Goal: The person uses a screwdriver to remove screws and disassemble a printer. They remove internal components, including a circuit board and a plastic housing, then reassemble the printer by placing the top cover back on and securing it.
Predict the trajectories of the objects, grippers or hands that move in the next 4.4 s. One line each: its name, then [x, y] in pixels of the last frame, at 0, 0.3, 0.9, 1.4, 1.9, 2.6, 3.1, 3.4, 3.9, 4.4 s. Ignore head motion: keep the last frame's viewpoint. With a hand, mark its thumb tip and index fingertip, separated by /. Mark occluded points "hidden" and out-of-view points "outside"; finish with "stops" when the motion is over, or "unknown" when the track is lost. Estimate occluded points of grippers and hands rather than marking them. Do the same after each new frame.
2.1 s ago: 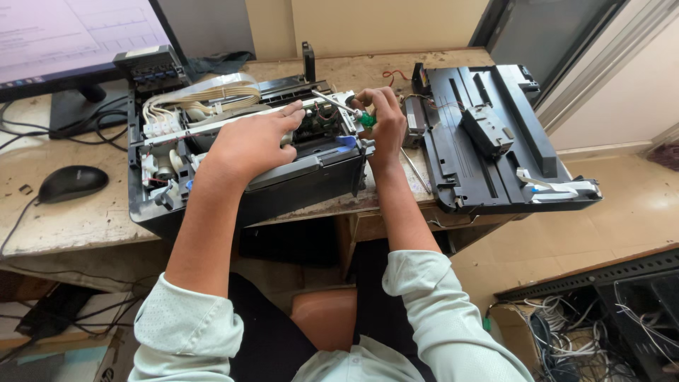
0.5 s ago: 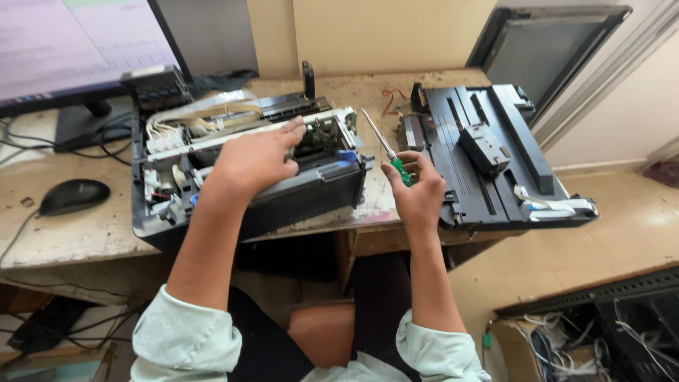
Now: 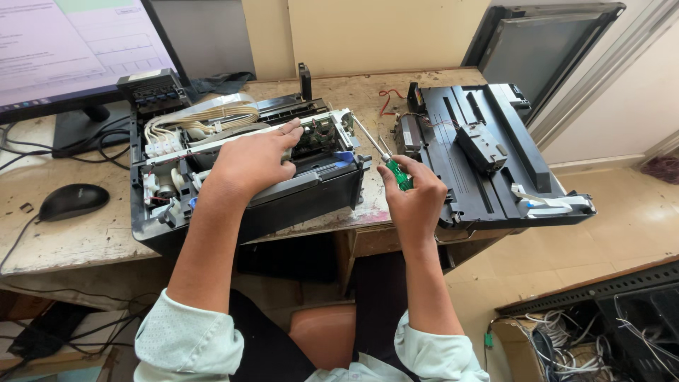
green-handled screwdriver: [388, 161] [387, 160] [384, 151] [389, 152] [386, 162] [371, 134] [392, 143] [368, 129] [364, 134] [376, 137]
left hand: [283, 169]/[298, 133] [284, 170]/[297, 134] [284, 170]/[297, 135] [283, 168]/[297, 134] [281, 172]/[294, 136] [285, 171]/[298, 128] [287, 168]/[300, 126] [286, 168]/[299, 124] [266, 180]/[287, 136] [276, 167]/[291, 123]
right hand: [379, 166]/[395, 158] [379, 164]/[392, 156] [379, 149]/[388, 150] [386, 157]/[400, 165] [384, 161]/[393, 169] [372, 135]/[358, 138] [393, 142]/[379, 145] [372, 128]/[358, 130] [371, 137]/[357, 143] [378, 137]/[366, 140]

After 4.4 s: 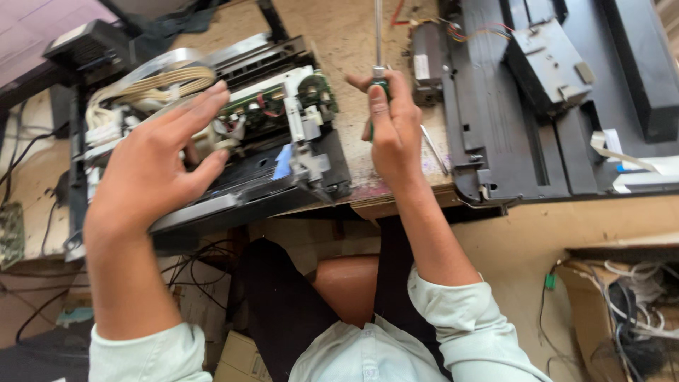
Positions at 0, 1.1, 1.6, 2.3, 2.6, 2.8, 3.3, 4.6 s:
green-handled screwdriver: [379, 81] [373, 111] stops
left hand: [222, 157]/[228, 89] [183, 179]/[176, 176] [249, 126]/[235, 120] [219, 126]/[227, 124] [245, 138]/[237, 127] [233, 129]/[230, 125] [212, 107]/[222, 93] [224, 115]/[221, 104]
right hand: [377, 84]/[364, 87] [375, 123]/[374, 100] [359, 128]/[376, 106] [355, 128]/[372, 106] stops

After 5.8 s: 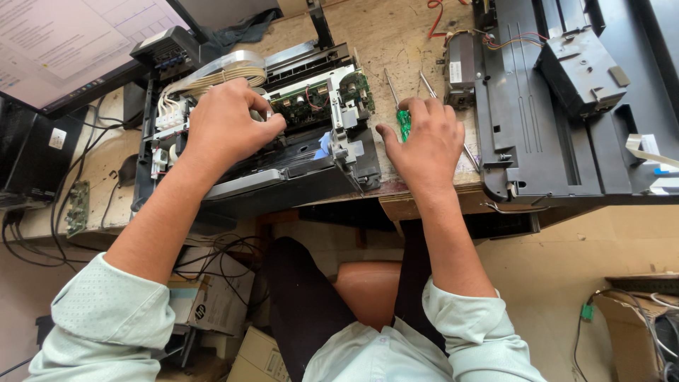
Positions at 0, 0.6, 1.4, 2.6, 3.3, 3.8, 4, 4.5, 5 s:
left hand: [277, 120]/[263, 120] [279, 120]/[267, 117] [275, 108]/[263, 107] [281, 133]/[268, 123] [279, 122]/[272, 122] stops

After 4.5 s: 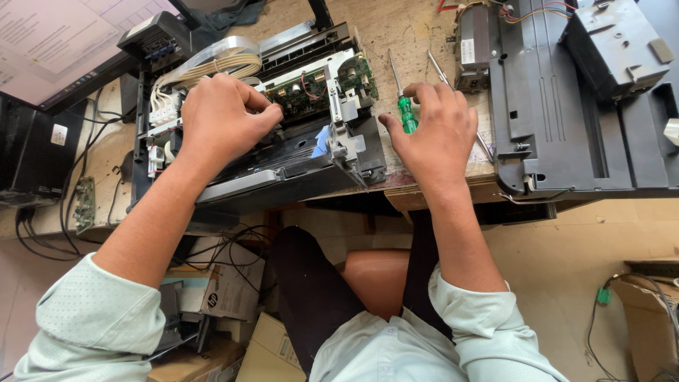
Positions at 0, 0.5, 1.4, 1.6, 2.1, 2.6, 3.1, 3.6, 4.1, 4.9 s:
left hand: [275, 110]/[267, 109] [275, 109]/[268, 107] [277, 106]/[270, 108] [283, 114]/[268, 110] [275, 107]/[270, 103] [239, 94]/[245, 95] [260, 115]/[257, 111] [265, 121]/[265, 114] [274, 112]/[265, 111] [280, 113]/[268, 110]

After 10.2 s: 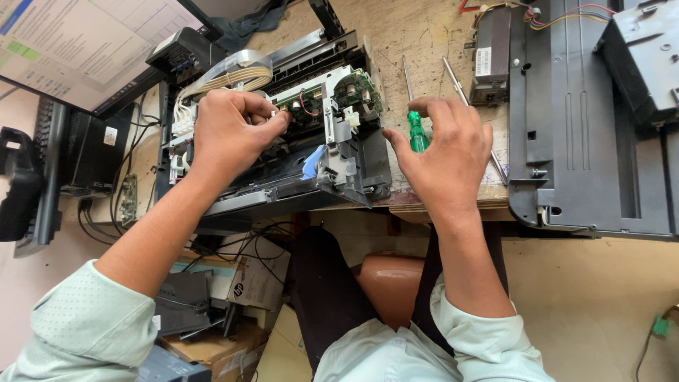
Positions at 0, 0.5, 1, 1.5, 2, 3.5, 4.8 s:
left hand: [284, 117]/[276, 120] [270, 114]/[265, 120] [270, 120]/[261, 103] [261, 121]/[263, 114] [276, 125]/[274, 123] [281, 121]/[276, 124] [283, 120]/[279, 121]

